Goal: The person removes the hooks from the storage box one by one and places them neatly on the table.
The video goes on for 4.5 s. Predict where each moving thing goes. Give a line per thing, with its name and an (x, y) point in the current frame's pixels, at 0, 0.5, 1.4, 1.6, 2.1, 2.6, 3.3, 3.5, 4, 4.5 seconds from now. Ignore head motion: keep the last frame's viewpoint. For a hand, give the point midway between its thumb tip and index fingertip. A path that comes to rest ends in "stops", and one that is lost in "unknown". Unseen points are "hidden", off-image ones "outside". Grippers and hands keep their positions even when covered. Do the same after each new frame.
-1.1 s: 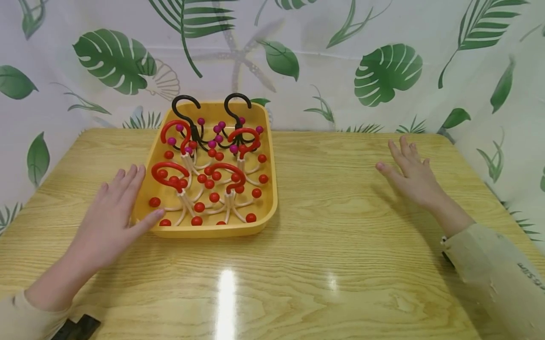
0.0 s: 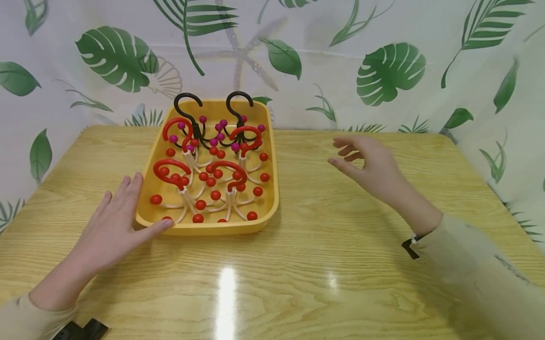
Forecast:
red and cream multi-prong hook: (184, 191) (184, 191) (184, 191) (184, 191) (183, 191) (182, 192) (167, 173) (166, 167) (202, 137) (277, 113)
right hand: (335, 154) (277, 155) (188, 163) (183, 165) (183, 168) (181, 167) (173, 145) (175, 133) (217, 90) (297, 73)

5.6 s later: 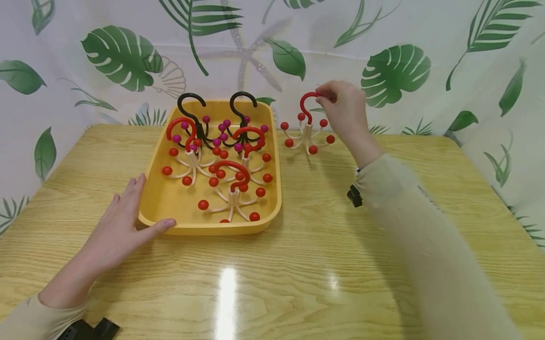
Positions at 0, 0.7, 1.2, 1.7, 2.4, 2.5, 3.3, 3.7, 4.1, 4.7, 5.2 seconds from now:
red and cream multi-prong hook: (234, 192) (234, 192) (234, 192) (234, 192) (234, 192) (234, 192) (234, 192) (234, 192) (234, 189) (241, 169) (279, 147)
right hand: (321, 101) (314, 107) (313, 109) (313, 106) (278, 127) (271, 135) (252, 174) (252, 178) (251, 175) (265, 154) (307, 131)

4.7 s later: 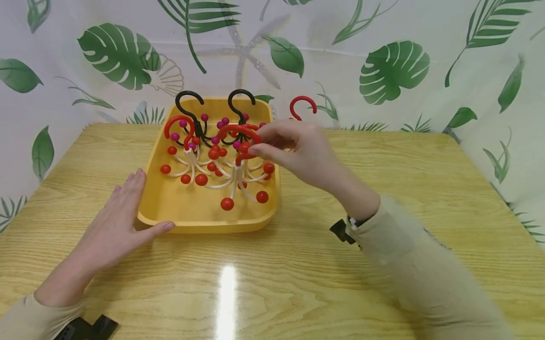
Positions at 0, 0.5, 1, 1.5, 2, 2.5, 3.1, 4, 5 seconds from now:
red and cream multi-prong hook: (238, 166) (277, 145) (328, 133) (352, 127) (358, 127) (357, 132) stops
right hand: (264, 152) (305, 128) (353, 116) (373, 111) (376, 113) (373, 118) (370, 122) (372, 119) (288, 117)

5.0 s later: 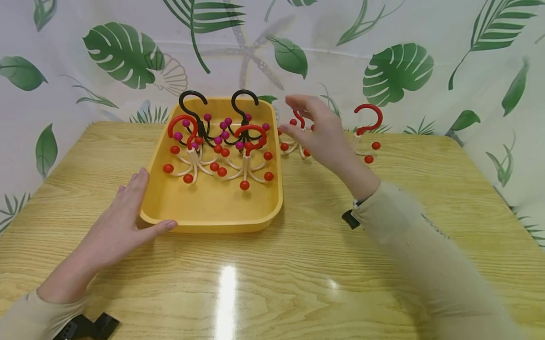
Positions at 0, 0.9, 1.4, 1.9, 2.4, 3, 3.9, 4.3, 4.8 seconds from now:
red and cream multi-prong hook: (192, 151) (192, 151) (192, 151) (192, 151) (192, 151) (193, 154) (185, 142) (215, 136) (272, 132)
right hand: (291, 118) (220, 117) (215, 124) (199, 116) (196, 126) (200, 131) (200, 112) (232, 99) (295, 93)

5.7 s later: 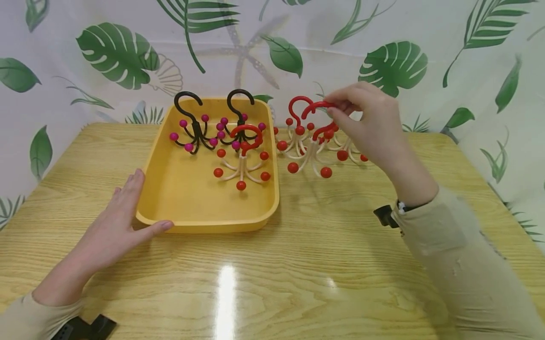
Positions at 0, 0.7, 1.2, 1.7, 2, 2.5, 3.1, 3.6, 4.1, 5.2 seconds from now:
red and cream multi-prong hook: (313, 143) (305, 155) (301, 159) stops
right hand: (331, 111) (321, 130) (316, 134) (315, 135) (315, 135) (315, 135) (314, 133) (281, 131) (263, 137) (262, 132)

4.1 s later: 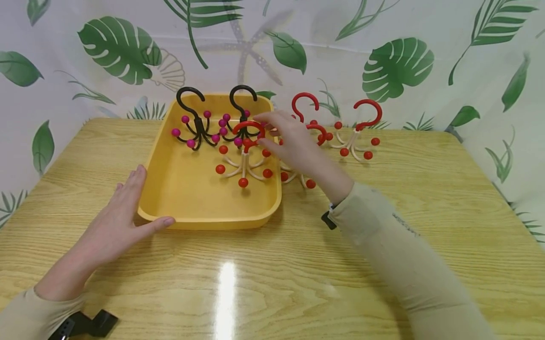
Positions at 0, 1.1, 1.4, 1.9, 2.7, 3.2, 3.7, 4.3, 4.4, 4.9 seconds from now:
red and cream multi-prong hook: (245, 153) (243, 149) (246, 145) (266, 145) (320, 148) (357, 151) (370, 154) (368, 159) (367, 160) (366, 163)
right hand: (265, 134) (265, 129) (271, 124) (298, 121) (356, 122) (391, 122) (398, 128) (391, 135) (390, 136) (388, 141)

